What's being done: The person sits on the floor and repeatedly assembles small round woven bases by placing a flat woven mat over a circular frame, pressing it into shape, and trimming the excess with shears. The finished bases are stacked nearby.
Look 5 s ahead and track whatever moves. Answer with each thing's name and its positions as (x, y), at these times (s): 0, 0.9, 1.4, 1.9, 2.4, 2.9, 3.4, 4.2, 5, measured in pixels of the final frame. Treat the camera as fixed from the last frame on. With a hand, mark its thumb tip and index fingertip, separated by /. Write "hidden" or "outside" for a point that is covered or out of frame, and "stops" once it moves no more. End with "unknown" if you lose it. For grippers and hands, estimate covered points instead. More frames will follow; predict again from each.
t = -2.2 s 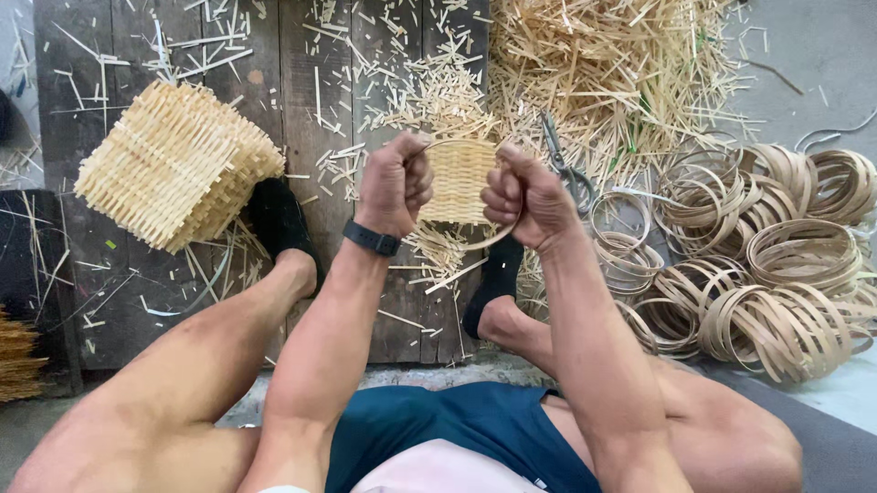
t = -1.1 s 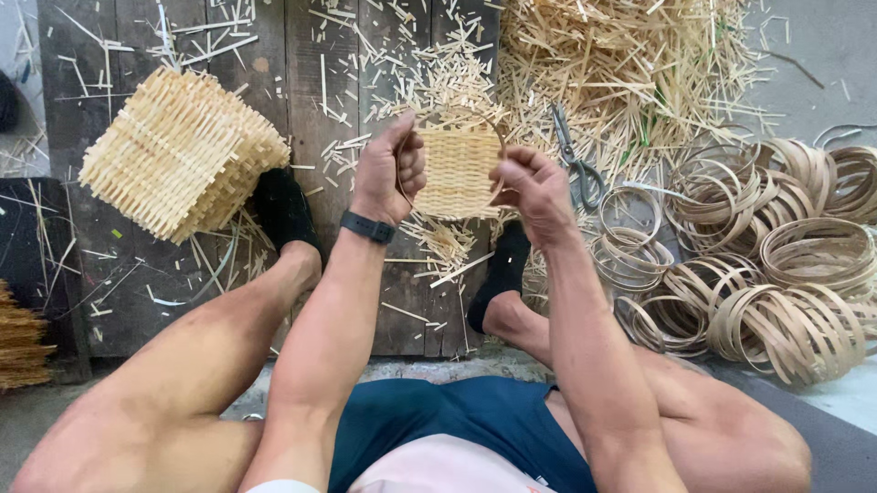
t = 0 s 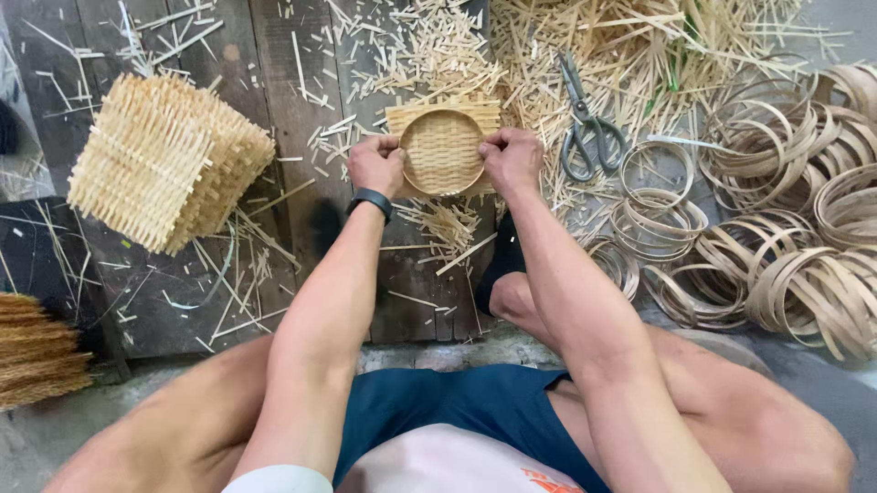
woven bamboo mat: (443, 151) (443, 151) (456, 142) (451, 131) (450, 112) (443, 131) (456, 160) (445, 116) (454, 123)
metal shears: (585, 123) (585, 123) (585, 123) (585, 123) (585, 123) (585, 123) (586, 129) (550, 163) (512, 147)
left hand: (400, 149)/(395, 140) (403, 148)/(398, 148) (444, 105)/(445, 102) (441, 97)/(444, 98) (426, 85)/(427, 88) (412, 118)/(406, 110) (434, 189)/(445, 183) (431, 163)/(449, 113) (462, 174)/(453, 120)
right hand: (485, 144)/(488, 141) (481, 155)/(486, 146) (439, 195)/(437, 206) (474, 114)/(480, 115) (454, 78)/(462, 87) (489, 73)/(496, 68) (584, 190)/(594, 180) (543, 174)/(563, 157) (538, 153)/(552, 140)

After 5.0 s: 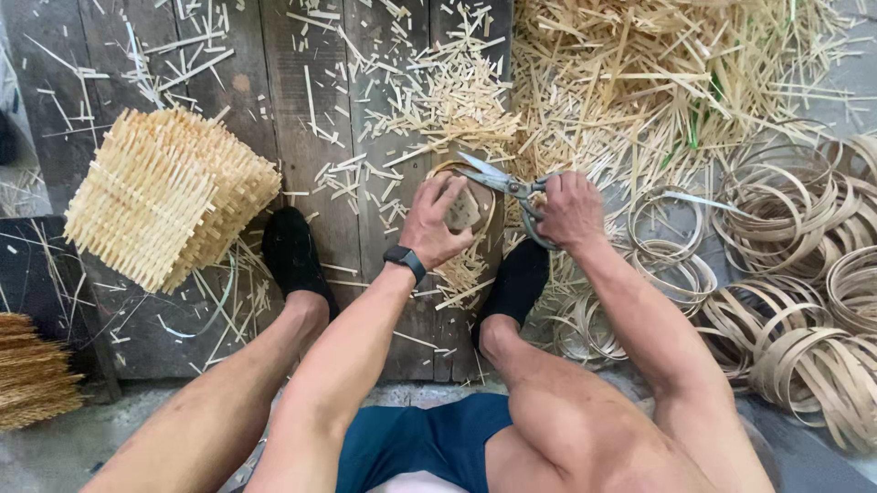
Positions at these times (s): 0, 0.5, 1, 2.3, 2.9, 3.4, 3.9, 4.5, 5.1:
bamboo strip ring: (459, 203) (454, 204) (456, 203) (453, 209) (446, 204) (451, 208) (451, 217) (449, 221) (478, 229)
round wooden mold with handle: (460, 207) (456, 202) (459, 202) (457, 209) (452, 207) (456, 211) (455, 220) (453, 225) (478, 237)
metal shears: (518, 192) (515, 194) (517, 193) (513, 192) (514, 191) (523, 194) (522, 199) (529, 205) (621, 182)
left hand: (466, 228)/(459, 177) (467, 219)/(437, 172) (457, 223)/(449, 178) (472, 230)/(440, 179) (466, 230)/(439, 180) (460, 233)/(455, 189) (443, 242)/(467, 206) (442, 245)/(468, 213) (472, 193)/(468, 186)
right hand: (544, 205)/(559, 194) (538, 213)/(556, 195) (542, 206)/(556, 196) (538, 204)/(551, 191) (540, 200)/(553, 188) (549, 201)/(560, 194) (556, 206)/(561, 197) (558, 211)/(567, 205) (524, 217)/(526, 209)

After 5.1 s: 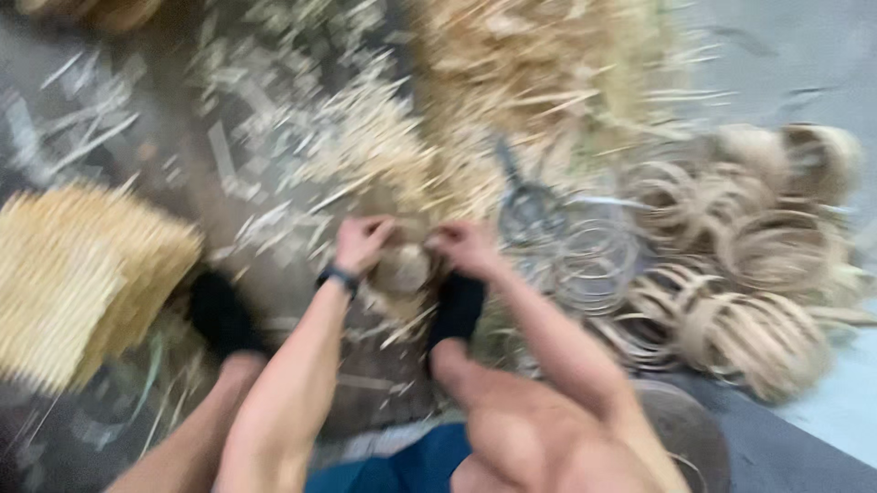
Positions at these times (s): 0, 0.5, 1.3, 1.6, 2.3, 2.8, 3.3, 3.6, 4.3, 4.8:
bamboo strip ring: (401, 257) (408, 267) (395, 246) (397, 246) (390, 248) (326, 207) hidden hidden hidden hidden
woven bamboo mat: hidden hidden hidden hidden (392, 241) (326, 207) hidden hidden hidden hidden
round wooden mold with handle: (403, 264) (405, 267) (392, 244) (395, 244) (390, 258) (421, 265) (406, 258) (386, 243) (396, 229) hidden
woven bamboo mat: (48, 292) (48, 292) (48, 292) (48, 292) (48, 292) (48, 292) (48, 292) (48, 292) outside (399, 256)
left hand: (389, 224)/(384, 217) (392, 224)/(387, 226) (374, 265)/(382, 259) (377, 265)/(380, 262) (377, 230)/(376, 222) (287, 162)/(285, 178) (375, 226)/(381, 239) (345, 232)/(334, 221) (30, 302)/(7, 268) (398, 297)/(420, 254)
right hand: (442, 239)/(443, 231) (435, 248)/(437, 247) (430, 254)/(430, 260) (425, 256)/(427, 263) (387, 259)/(399, 245) (444, 261)/(423, 271) (438, 245)/(408, 243) (406, 237)/(406, 239) (434, 235)/(427, 244) (424, 233)/(429, 230)

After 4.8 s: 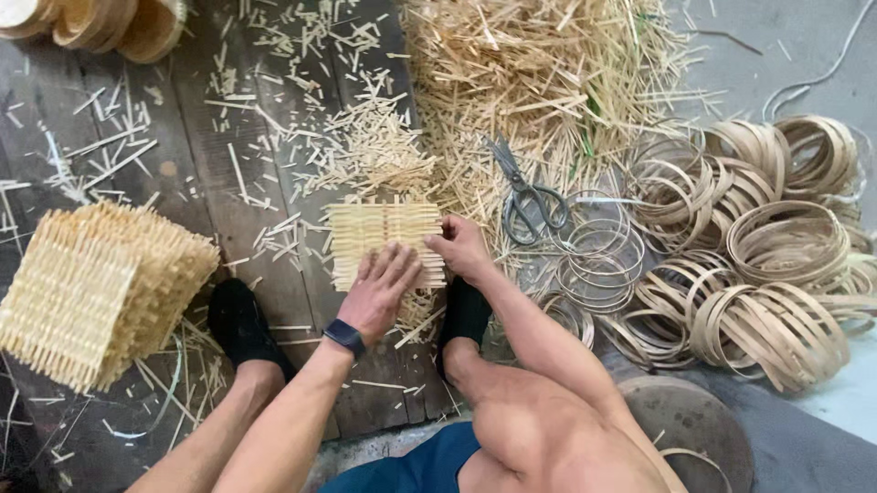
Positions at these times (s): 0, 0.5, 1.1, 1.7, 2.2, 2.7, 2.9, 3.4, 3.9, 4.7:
bamboo strip ring: hidden hidden hidden hidden (630, 263) (468, 328) (425, 357) (374, 265) (391, 287) (393, 253)
left hand: (397, 294)/(416, 251) (351, 248)/(343, 242) (373, 269)/(352, 269) (385, 279)/(386, 279) (466, 283)/(472, 286) (413, 264)/(429, 271) (365, 239)/(396, 297) (302, 240)/(341, 249) (351, 236)/(343, 251) (351, 255)/(350, 248)
right hand: (426, 234)/(431, 232) (425, 232)/(430, 223) (423, 226)/(429, 217) (468, 216)/(476, 207) (595, 283)/(599, 282) (451, 283)/(457, 269) (405, 307)/(405, 301) (421, 234)/(408, 233) (410, 232)/(441, 270) (430, 246)/(433, 237)

